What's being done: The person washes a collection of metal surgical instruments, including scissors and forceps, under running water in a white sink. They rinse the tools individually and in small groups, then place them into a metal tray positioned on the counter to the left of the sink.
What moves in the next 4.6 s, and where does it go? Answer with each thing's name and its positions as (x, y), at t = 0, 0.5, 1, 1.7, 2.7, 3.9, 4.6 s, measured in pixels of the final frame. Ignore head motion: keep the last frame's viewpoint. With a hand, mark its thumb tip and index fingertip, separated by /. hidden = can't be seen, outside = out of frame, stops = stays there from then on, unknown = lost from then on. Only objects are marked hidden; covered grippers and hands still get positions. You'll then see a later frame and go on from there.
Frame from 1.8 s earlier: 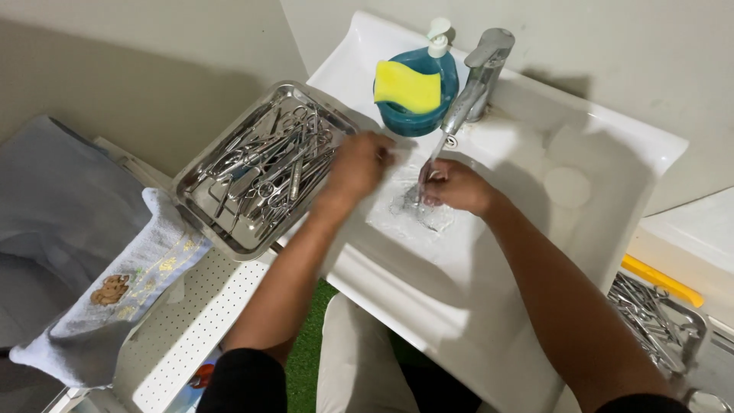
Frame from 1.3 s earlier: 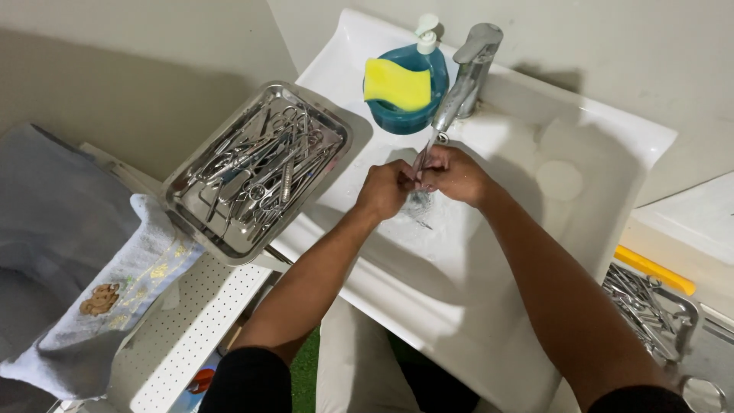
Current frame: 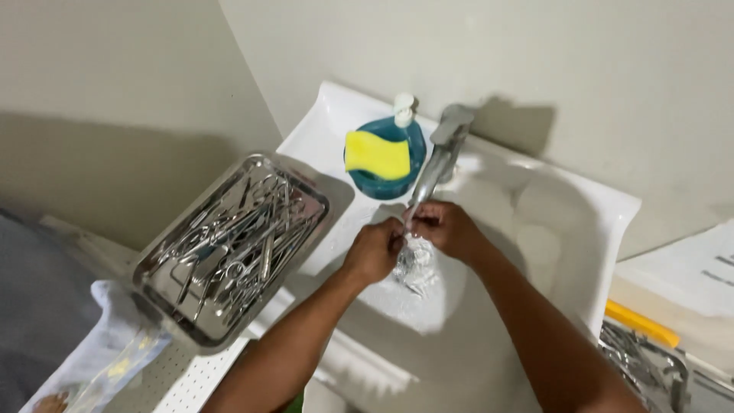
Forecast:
small slim metal instrument: (406, 233) (405, 231) (409, 231) (412, 247) hidden hidden hidden
thin pointed metal instrument: (413, 289) (413, 289) (413, 289) (413, 289) hidden (412, 230) (409, 221)
left hand: (399, 239)/(399, 233) (400, 240)/(398, 235) (406, 237)/(404, 234) (409, 238)/(406, 235) (254, 239)/(258, 221) (410, 243)/(409, 241) (408, 231)/(407, 234)
right hand: (412, 227)/(408, 221) (408, 229)/(404, 225) (411, 223)/(406, 222) (414, 220)/(410, 218) (416, 282)/(410, 278) (419, 217)/(415, 215) (421, 214)/(416, 206)

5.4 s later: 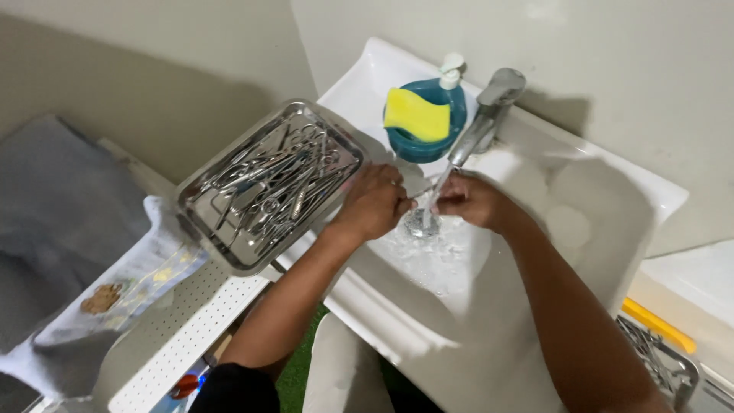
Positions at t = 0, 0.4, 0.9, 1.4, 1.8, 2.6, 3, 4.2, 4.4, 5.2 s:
chrome faucet lever: (502, 87) (502, 87) (502, 87) (500, 92) (500, 88) (473, 129) stops
left hand: (416, 208)/(402, 208) (290, 168)/(282, 171) (314, 160)/(305, 152) (468, 139)/(497, 100) (464, 143)/(486, 103) (369, 269)/(375, 269) (370, 268)/(378, 240) (398, 285)/(396, 238) (402, 283)/(396, 262) (398, 272)/(397, 243)
right hand: (435, 204)/(434, 195) (428, 215)/(436, 208) (489, 143)/(506, 102) (492, 147)/(489, 105) (494, 152)/(484, 109) (419, 271)/(416, 269) (439, 267)/(429, 244) (407, 276)/(403, 231) (409, 275)/(408, 242) (408, 274)/(423, 261)

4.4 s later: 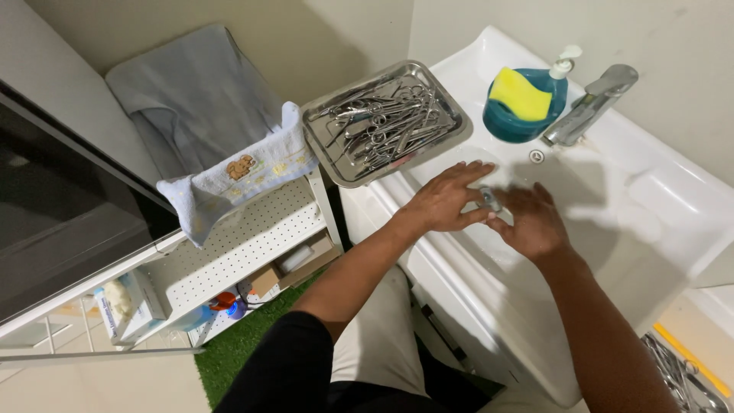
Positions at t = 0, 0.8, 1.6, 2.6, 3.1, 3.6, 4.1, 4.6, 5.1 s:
left hand: (487, 217)/(484, 201) (484, 209)/(489, 185) (476, 208)/(491, 186) (481, 202)/(496, 175) (481, 205)/(497, 175) (481, 205)/(493, 181) (424, 133)/(414, 107) (394, 122)/(392, 118) (389, 102)/(390, 104)
right hand: (487, 219)/(495, 191) (487, 218)/(500, 213) (493, 221)/(501, 189) (498, 220)/(507, 191) (496, 218)/(508, 187) (500, 222)/(505, 211) (495, 225)/(499, 207) (495, 224)/(500, 210) (478, 228)/(478, 210)

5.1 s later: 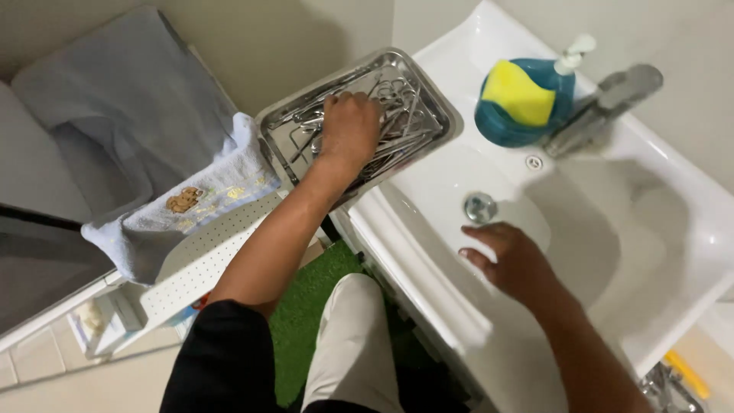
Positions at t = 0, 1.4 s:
left hand: (367, 113)/(369, 114) (293, 110)/(293, 102)
right hand: (463, 252)/(465, 230) (305, 112)/(305, 103)

